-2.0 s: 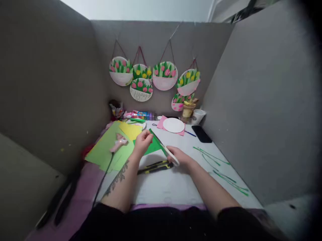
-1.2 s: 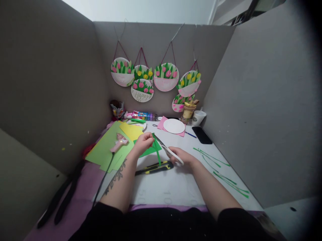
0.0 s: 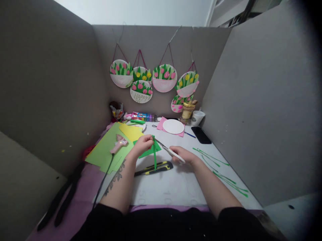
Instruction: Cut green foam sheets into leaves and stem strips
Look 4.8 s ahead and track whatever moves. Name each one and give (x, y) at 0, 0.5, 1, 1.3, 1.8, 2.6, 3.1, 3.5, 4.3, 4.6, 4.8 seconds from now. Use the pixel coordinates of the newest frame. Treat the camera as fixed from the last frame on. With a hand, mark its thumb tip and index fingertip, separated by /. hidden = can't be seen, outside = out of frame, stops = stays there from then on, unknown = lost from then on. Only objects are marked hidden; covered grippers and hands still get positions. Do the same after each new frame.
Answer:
white-handled scissors: (170, 151) (173, 144) (174, 143) (175, 138) (175, 141) (179, 139) (175, 138) (174, 143) (178, 146) stops
green leaf-shaped strip: (154, 149) (158, 148) (159, 144) (160, 144) (162, 140) (155, 137) (157, 138) (151, 136) (168, 144) stops
left hand: (152, 143)/(150, 145) (154, 140)/(151, 143) (152, 136)/(149, 139) (154, 137)/(151, 140) (159, 137)/(165, 140) (155, 135)/(147, 137) (156, 136)/(148, 136) (153, 138)/(152, 136) (169, 147)/(172, 148) (168, 145)/(169, 151) (169, 148)/(169, 152)
right hand: (171, 160)/(174, 156) (170, 148)/(176, 147) (169, 146)/(173, 145) (167, 150)/(170, 144) (166, 149)/(172, 146) (169, 145)/(174, 143) (170, 144)/(175, 143) (176, 148)/(179, 144) (168, 144)/(168, 145) (168, 145)/(168, 145) (170, 144)/(171, 147)

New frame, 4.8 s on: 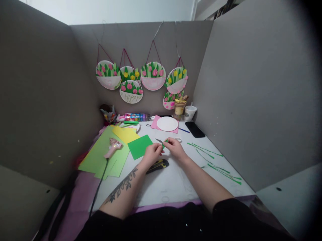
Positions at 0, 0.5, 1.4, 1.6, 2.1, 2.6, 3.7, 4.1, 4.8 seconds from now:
green leaf-shaped strip: (164, 144) (169, 140) (168, 140) (166, 139) (171, 139) (173, 136) (156, 142) (151, 145) (156, 140)
left hand: (163, 146)/(164, 151) (159, 146)/(159, 150) (159, 146)/(157, 150) (160, 146)/(158, 149) (161, 146)/(160, 150) (159, 145)/(158, 138) (156, 142)/(154, 137) (147, 137)/(144, 134) (146, 136)/(145, 134)
right hand: (163, 143)/(165, 146) (178, 133)/(180, 138) (179, 131)/(181, 137) (174, 133)/(172, 135) (163, 140)/(167, 146) (163, 141)/(162, 140) (157, 148)/(158, 151) (157, 149)/(157, 151) (159, 147)/(159, 141)

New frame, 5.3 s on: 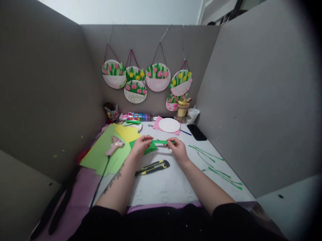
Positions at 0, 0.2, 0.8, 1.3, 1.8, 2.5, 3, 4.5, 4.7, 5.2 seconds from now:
green leaf-shaped strip: (159, 142) (161, 143) (173, 144) (164, 140) (161, 141) (134, 122) stops
left hand: (154, 141)/(152, 138) (155, 145)/(154, 141) (161, 147)/(157, 148) (154, 143)/(152, 146) (148, 139)/(146, 142) (153, 148)/(153, 150) (149, 147)/(149, 149) (138, 149)/(142, 147) stops
right hand: (167, 141)/(167, 141) (169, 140)/(170, 138) (162, 143)/(162, 146) (174, 137)/(176, 141) (171, 143)/(172, 145) (141, 123)/(141, 123) unknown

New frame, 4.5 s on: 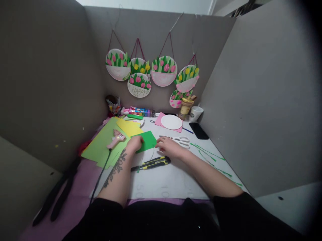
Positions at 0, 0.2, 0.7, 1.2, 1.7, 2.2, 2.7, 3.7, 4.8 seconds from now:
black and yellow utility knife: (152, 164) (152, 164) (152, 164) (152, 164) (152, 164) (152, 164) (152, 159) (168, 145) (174, 149)
left hand: (139, 144)/(143, 142) (139, 145)/(143, 143) (140, 144)/(144, 142) (140, 145)/(144, 142) (141, 147)/(144, 142) (140, 146)/(144, 142) (140, 145)/(144, 142) (160, 143)/(159, 143) (163, 144)/(162, 145)
right hand: (160, 150)/(156, 148) (154, 149)/(152, 150) (198, 144)/(197, 146) (153, 158)/(150, 157) (145, 158)/(145, 160) (173, 148)/(171, 150) (160, 165)/(155, 151) (174, 152)/(172, 144) (196, 146)/(195, 147)

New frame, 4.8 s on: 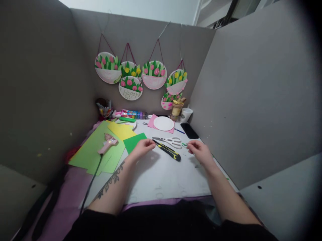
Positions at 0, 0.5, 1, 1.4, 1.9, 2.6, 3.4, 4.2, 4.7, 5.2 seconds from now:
black and yellow utility knife: (167, 150) (167, 150) (167, 150) (167, 150) (167, 150) (167, 150) (174, 141) (180, 143) stops
dark green foam sheet: (135, 143) (135, 143) (135, 143) (135, 143) (135, 143) (135, 143) (139, 143) (147, 142) stops
bunch of thin green offcuts: (205, 162) (205, 162) (199, 156) (192, 149) (200, 154) (200, 152) (208, 159) stops
left hand: (156, 146)/(155, 147) (149, 141)/(148, 143) (145, 138)/(144, 140) (145, 138)/(143, 140) (144, 138)/(143, 140) (141, 142)/(142, 141) (144, 149)/(145, 150) (145, 153)/(145, 151) (145, 151)/(146, 152) (147, 150)/(148, 151)
right hand: (187, 146)/(186, 147) (185, 153)/(184, 155) (206, 166)/(202, 154) (194, 153)/(193, 146) (202, 153)/(203, 155) (199, 154)/(194, 152) (175, 145)/(174, 140) (157, 152)/(154, 153) (165, 141)/(163, 141) (157, 149)/(156, 150)

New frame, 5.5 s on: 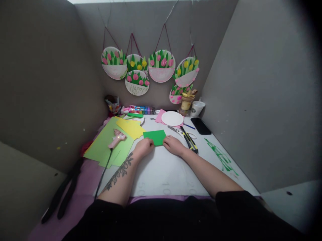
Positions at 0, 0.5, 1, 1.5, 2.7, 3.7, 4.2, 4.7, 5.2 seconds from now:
left hand: (152, 145)/(153, 147) (148, 145)/(147, 148) (152, 146)/(151, 147) (152, 143)/(151, 146) (144, 147)/(145, 145) (153, 144)/(151, 146) (156, 147)/(159, 147) (156, 147)/(157, 148) (140, 148)/(144, 149)
right hand: (164, 143)/(164, 145) (166, 141)/(166, 143) (164, 143)/(163, 145) (162, 142)/(162, 143) (168, 141)/(168, 140) (162, 142)/(164, 143) (164, 141)/(163, 142) (165, 148)/(160, 148) (175, 144)/(171, 144)

